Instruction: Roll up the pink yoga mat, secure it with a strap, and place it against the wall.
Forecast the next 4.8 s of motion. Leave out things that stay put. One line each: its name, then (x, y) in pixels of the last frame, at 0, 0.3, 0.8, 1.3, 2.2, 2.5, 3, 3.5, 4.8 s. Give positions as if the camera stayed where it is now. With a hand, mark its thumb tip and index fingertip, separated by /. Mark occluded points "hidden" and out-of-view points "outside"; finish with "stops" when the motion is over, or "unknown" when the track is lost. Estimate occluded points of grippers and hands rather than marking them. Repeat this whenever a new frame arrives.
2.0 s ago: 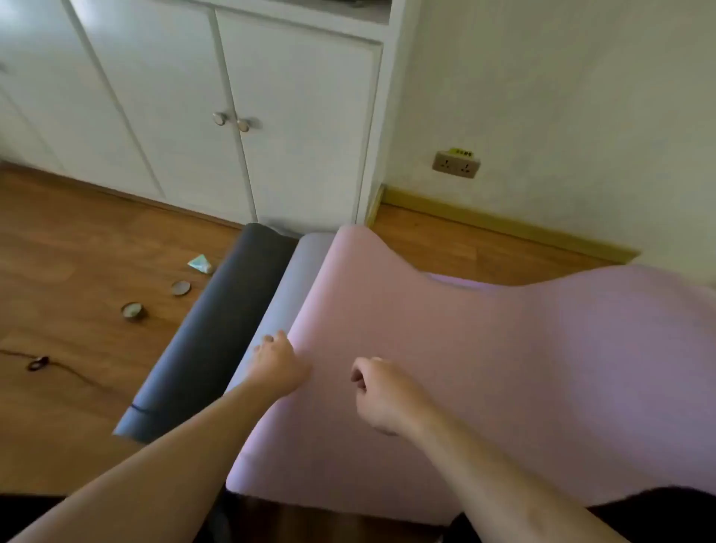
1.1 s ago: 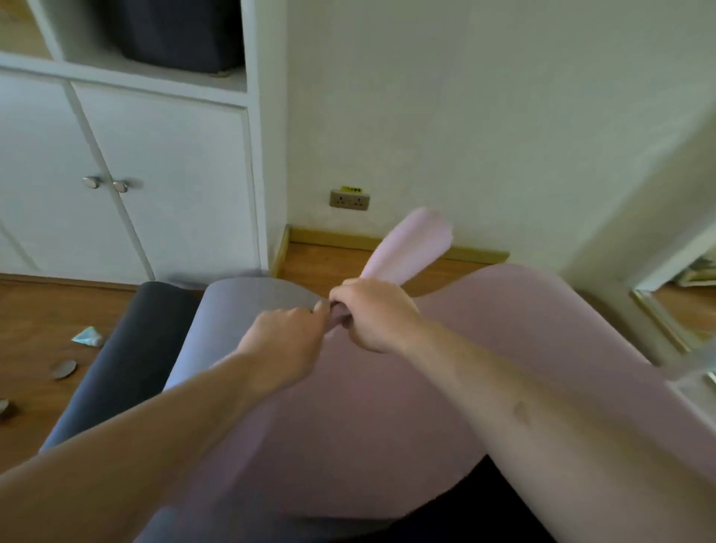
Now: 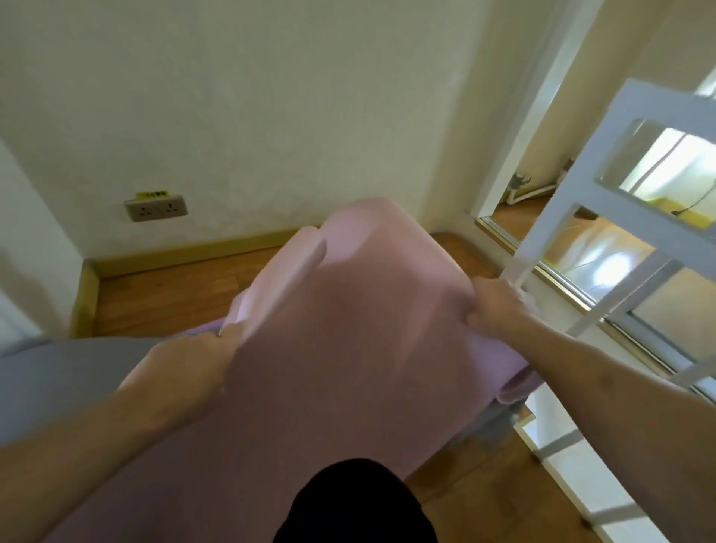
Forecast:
pink yoga mat: (347, 353) (265, 343) outside outside outside (4, 404) outside (18, 430) (10, 460)
left hand: (219, 355)/(236, 324) (93, 313)/(121, 266) unknown
right hand: (469, 311)/(475, 302) (421, 252)/(432, 244) (87, 482)/(152, 414) (121, 459)/(63, 362) (91, 463)/(144, 409) (101, 448)/(154, 401) (52, 480)/(137, 426) (92, 511)/(173, 427) (146, 517)/(216, 452)

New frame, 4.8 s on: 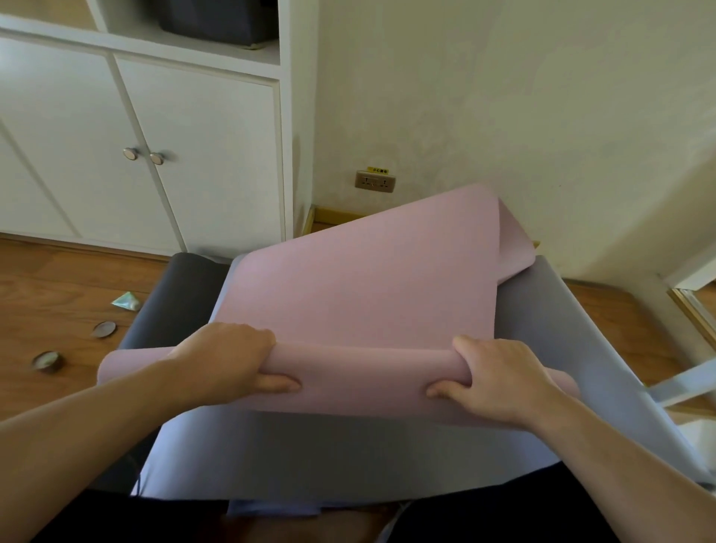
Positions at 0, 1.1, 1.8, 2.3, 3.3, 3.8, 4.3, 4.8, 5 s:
pink yoga mat: (369, 313) (378, 337) (373, 329) (374, 336) (377, 340) (384, 334) (375, 333) stops
left hand: (302, 382)/(271, 357) (288, 356)/(275, 370) (306, 373)/(273, 367) (300, 393)/(282, 379) (301, 362)/(300, 356) (324, 385)/(299, 371) (323, 387)/(293, 379) (327, 372)/(310, 358) (320, 368)/(308, 358)
right hand: (428, 383)/(472, 368) (447, 366)/(466, 379) (440, 376)/(466, 374) (435, 395)/(462, 393) (431, 396)/(442, 377) (437, 385)/(455, 376) (427, 397)/(449, 380) (438, 374)/(433, 365) (413, 393)/(424, 369)

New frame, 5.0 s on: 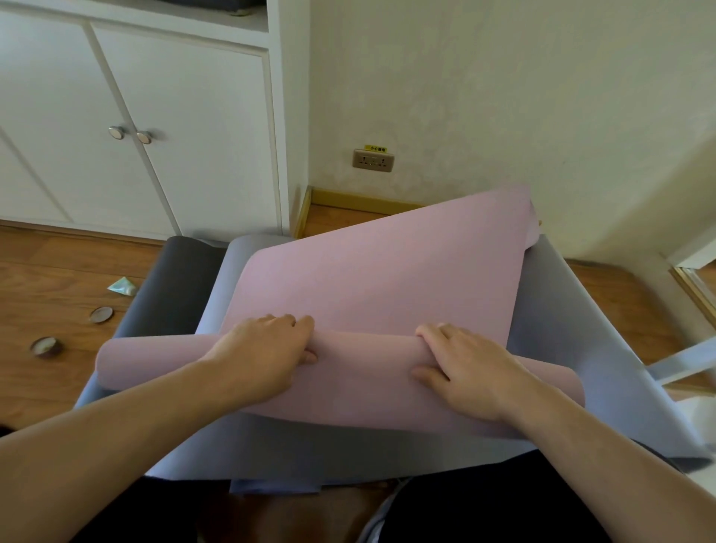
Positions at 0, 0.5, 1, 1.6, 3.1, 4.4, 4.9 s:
pink yoga mat: (375, 313) (377, 314) (380, 306) (378, 312) (385, 315) (397, 309) (398, 305)
left hand: (317, 348)/(304, 339) (329, 387)/(307, 358) (333, 380)/(311, 365) (336, 360)/(317, 345) (346, 383)/(335, 358) (357, 367)/(357, 354) (345, 366)/(354, 348)
right hand: (411, 372)/(423, 349) (422, 387)/(438, 353) (440, 360)/(434, 345) (434, 363)/(435, 342) (423, 378)/(432, 358) (438, 427)/(422, 371) (439, 420)/(421, 361)

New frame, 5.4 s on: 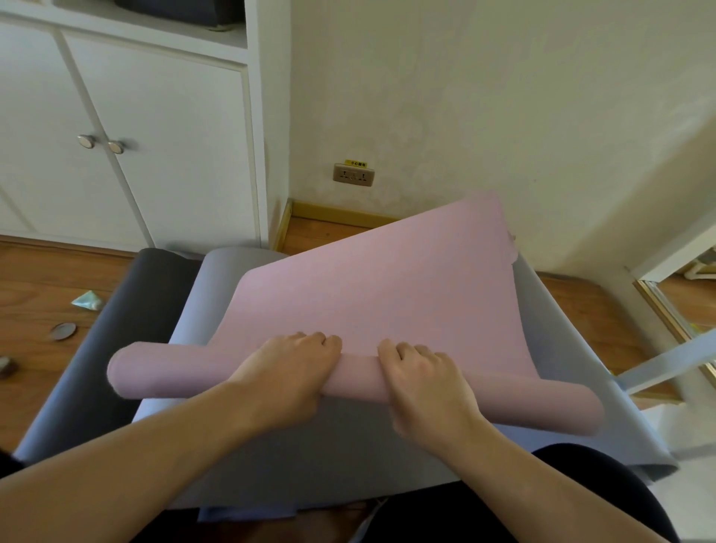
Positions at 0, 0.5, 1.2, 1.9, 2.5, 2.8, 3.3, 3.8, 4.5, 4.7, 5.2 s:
pink yoga mat: (375, 322) (371, 328) (371, 328) (373, 331) (369, 333) (373, 335) (371, 337) (371, 335) (376, 348) stops
left hand: (319, 381)/(329, 357) (321, 388)/(331, 362) (319, 379)/(328, 357) (305, 396)/(321, 361) (317, 376)/(324, 344) (310, 389)/(324, 352) (315, 381)/(332, 340) (325, 375)/(334, 335) (323, 405)/(335, 357) (322, 387)/(336, 343) (322, 386)/(334, 346)
right hand: (415, 424)/(398, 378) (411, 420)/(397, 378) (412, 421)/(400, 373) (404, 407)/(404, 369) (409, 414)/(404, 365) (407, 413)/(405, 366) (400, 415)/(401, 365) (400, 414)/(398, 360) (407, 425)/(402, 374) (395, 420)/(397, 364) (401, 413)/(401, 359)

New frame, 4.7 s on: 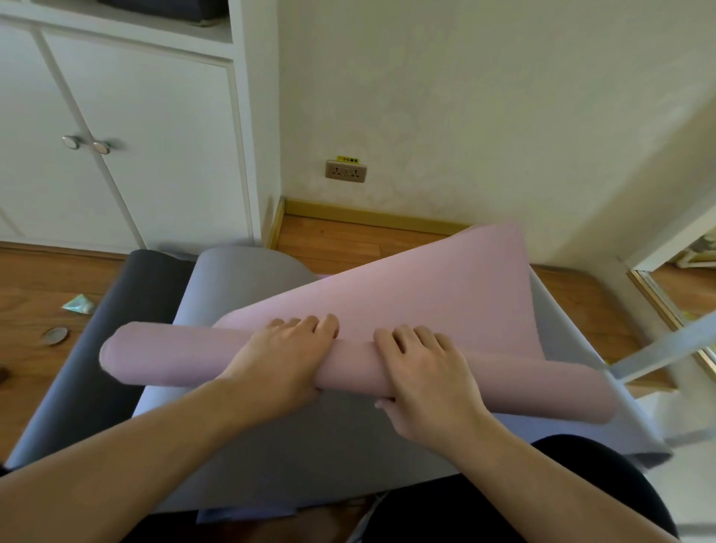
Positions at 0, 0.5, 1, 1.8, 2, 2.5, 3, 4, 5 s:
pink yoga mat: (364, 341) (367, 341) (368, 344) (374, 352) (370, 350) (375, 349) (376, 351) stops
left hand: (316, 384)/(329, 340) (316, 383)/(327, 343) (325, 383)/(331, 338) (309, 416)/(323, 363) (330, 387)/(337, 339) (326, 383)/(332, 341) (309, 410)/(324, 365) (303, 408)/(322, 356) (310, 407)/(327, 358)
right hand: (390, 415)/(390, 359) (396, 408)/(395, 353) (395, 414)/(391, 356) (398, 416)/(398, 371) (401, 424)/(396, 359) (397, 415)/(401, 355) (397, 413)/(399, 360) (383, 400)/(392, 356) (387, 406)/(389, 349)

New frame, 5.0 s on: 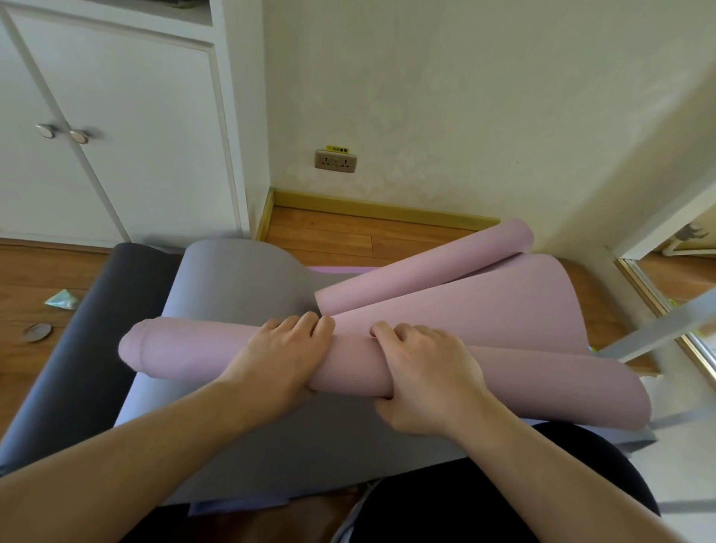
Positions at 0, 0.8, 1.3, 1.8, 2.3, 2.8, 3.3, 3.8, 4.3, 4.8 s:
pink yoga mat: (364, 347) (432, 326) (390, 335) (369, 334) (381, 341) (374, 322) (483, 340) (444, 345) (436, 350) (418, 383)
left hand: (298, 398)/(315, 350) (316, 386)/(323, 346) (290, 371)/(293, 323) (278, 381)/(277, 337) (255, 369)/(263, 318) (236, 253)/(251, 273) (321, 297)/(301, 290) (309, 287)/(283, 277) (294, 281)/(275, 275) (308, 289)/(307, 291)
right hand: (376, 395)/(377, 339) (380, 416)/(377, 354) (383, 377)/(388, 329) (371, 392)/(372, 339) (381, 382)/(385, 326) (361, 363)/(367, 299) (403, 381)/(399, 309) (280, 335)/(326, 290) (266, 350)/(266, 319) (270, 386)/(291, 380)

